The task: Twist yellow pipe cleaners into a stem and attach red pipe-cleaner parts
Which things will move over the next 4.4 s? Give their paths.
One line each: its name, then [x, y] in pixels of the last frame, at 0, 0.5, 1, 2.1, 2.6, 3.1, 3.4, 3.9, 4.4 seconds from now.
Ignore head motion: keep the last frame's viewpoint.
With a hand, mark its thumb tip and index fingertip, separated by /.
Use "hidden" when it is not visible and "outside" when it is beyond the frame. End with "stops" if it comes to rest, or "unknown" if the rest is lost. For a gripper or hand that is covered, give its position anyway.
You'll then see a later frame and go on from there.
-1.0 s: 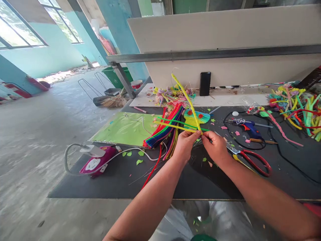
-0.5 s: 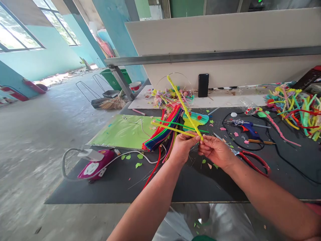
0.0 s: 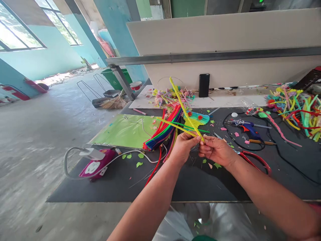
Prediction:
yellow pipe-cleaner stem on wire: [185, 111] [186, 114] [185, 117] [188, 115] [186, 112] [191, 111] [192, 111] [191, 112] [189, 112]

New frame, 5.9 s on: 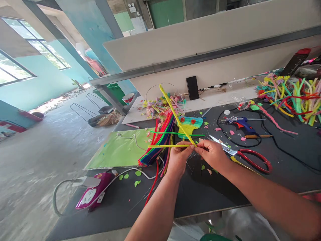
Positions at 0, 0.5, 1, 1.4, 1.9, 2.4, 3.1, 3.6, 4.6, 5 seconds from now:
yellow pipe-cleaner stem on wire: [177, 118] [175, 121] [177, 122] [175, 121] [179, 125] [179, 124] [204, 126] [205, 125] [182, 124] [176, 118]
left hand: [195, 146]/[193, 145] [195, 147]/[193, 145] [194, 146]/[192, 144] [194, 146]/[192, 145] [195, 148]/[193, 146] [193, 147]/[191, 145] [200, 149]/[198, 150] [200, 149]/[199, 151] [196, 144]/[195, 145] [194, 144]/[194, 145]
right hand: [194, 149]/[196, 151] [196, 148]/[199, 153] [195, 146]/[198, 154] [194, 150]/[197, 154] [196, 150]/[198, 156] [195, 146]/[195, 147] [199, 141]/[199, 146] [199, 142]/[200, 147] [201, 138]/[198, 134] [196, 146]/[196, 149]

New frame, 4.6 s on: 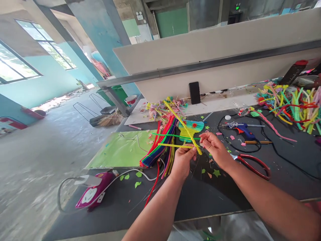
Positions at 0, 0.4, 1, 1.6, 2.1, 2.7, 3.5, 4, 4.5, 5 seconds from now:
yellow pipe-cleaner stem on wire: [185, 127] [178, 121] [180, 121] [181, 119] [183, 122] [179, 121] [180, 122] [207, 121] [206, 118] [216, 119]
right hand: [203, 141]/[199, 138] [197, 149]/[197, 152] [196, 148]/[197, 154] [196, 150]/[199, 158] [197, 154]/[200, 161] [195, 149]/[198, 155] [199, 145]/[197, 142] [199, 147]/[198, 149] [201, 143]/[201, 141] [199, 144]/[204, 148]

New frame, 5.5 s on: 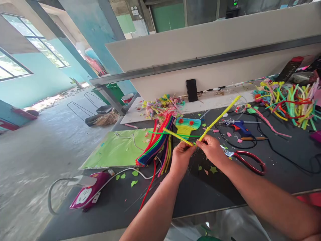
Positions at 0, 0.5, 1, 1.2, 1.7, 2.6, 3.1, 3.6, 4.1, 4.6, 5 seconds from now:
yellow pipe-cleaner stem on wire: [216, 121] [206, 119] [176, 118] [172, 119] [172, 119] [172, 120] [177, 120] [179, 118] [178, 116] [175, 121] [175, 120]
left hand: [196, 146]/[195, 146] [197, 149]/[195, 150] [191, 143]/[189, 145] [188, 142]/[187, 145] [189, 144]/[187, 146] [189, 145]/[190, 144] [189, 144]/[187, 148] [190, 145]/[190, 150] [189, 142]/[189, 146] stops
right hand: [197, 141]/[199, 145] [195, 145]/[198, 148] [190, 147]/[195, 151] [192, 147]/[195, 150] [190, 148]/[195, 155] [192, 150]/[195, 158] [190, 150]/[193, 153] [189, 147]/[194, 156] [191, 145]/[193, 153] [191, 144]/[191, 147] [192, 146]/[193, 149]

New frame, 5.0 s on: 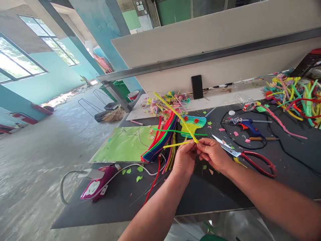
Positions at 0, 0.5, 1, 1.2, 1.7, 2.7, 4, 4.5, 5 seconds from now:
yellow pipe-cleaner stem on wire: [181, 118] [180, 118] [186, 118] [183, 115] [191, 111] [186, 112] [192, 99] [191, 99] [192, 104]
left hand: [194, 142]/[195, 145] [194, 144]/[193, 145] [197, 145]/[197, 146] [194, 143]/[195, 147] [197, 143]/[197, 149] [196, 144]/[194, 146] [207, 139]/[206, 133] [201, 135]/[199, 133] [201, 140]/[201, 140]
right hand: [197, 145]/[198, 148] [198, 148]/[199, 155] [200, 151]/[201, 159] [196, 148]/[196, 154] [197, 148]/[198, 151] [198, 145]/[197, 149] [206, 136]/[203, 134] [204, 142]/[198, 136] [206, 138]/[204, 134]

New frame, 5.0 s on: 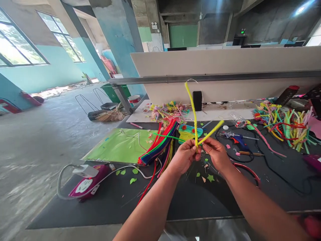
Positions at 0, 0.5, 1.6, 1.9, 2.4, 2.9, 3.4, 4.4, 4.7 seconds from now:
yellow pipe-cleaner stem on wire: [195, 116] [220, 124] [222, 120] [222, 119] [218, 120] [222, 119] [215, 120] [223, 123] [222, 122]
left hand: [199, 146]/[198, 147] [200, 153]/[199, 153] [201, 151]/[199, 152] [203, 150]/[199, 151] [205, 153]/[201, 154] [203, 151]/[202, 153] [203, 150]/[205, 155] [201, 154]/[202, 159] [201, 152]/[201, 151]
right hand: [203, 146]/[201, 142] [203, 152]/[200, 152] [201, 149]/[203, 147] [203, 150]/[204, 149] [204, 152]/[206, 151] [203, 148]/[206, 150] [204, 149]/[205, 148] [202, 151]/[204, 151] [202, 148]/[205, 151]

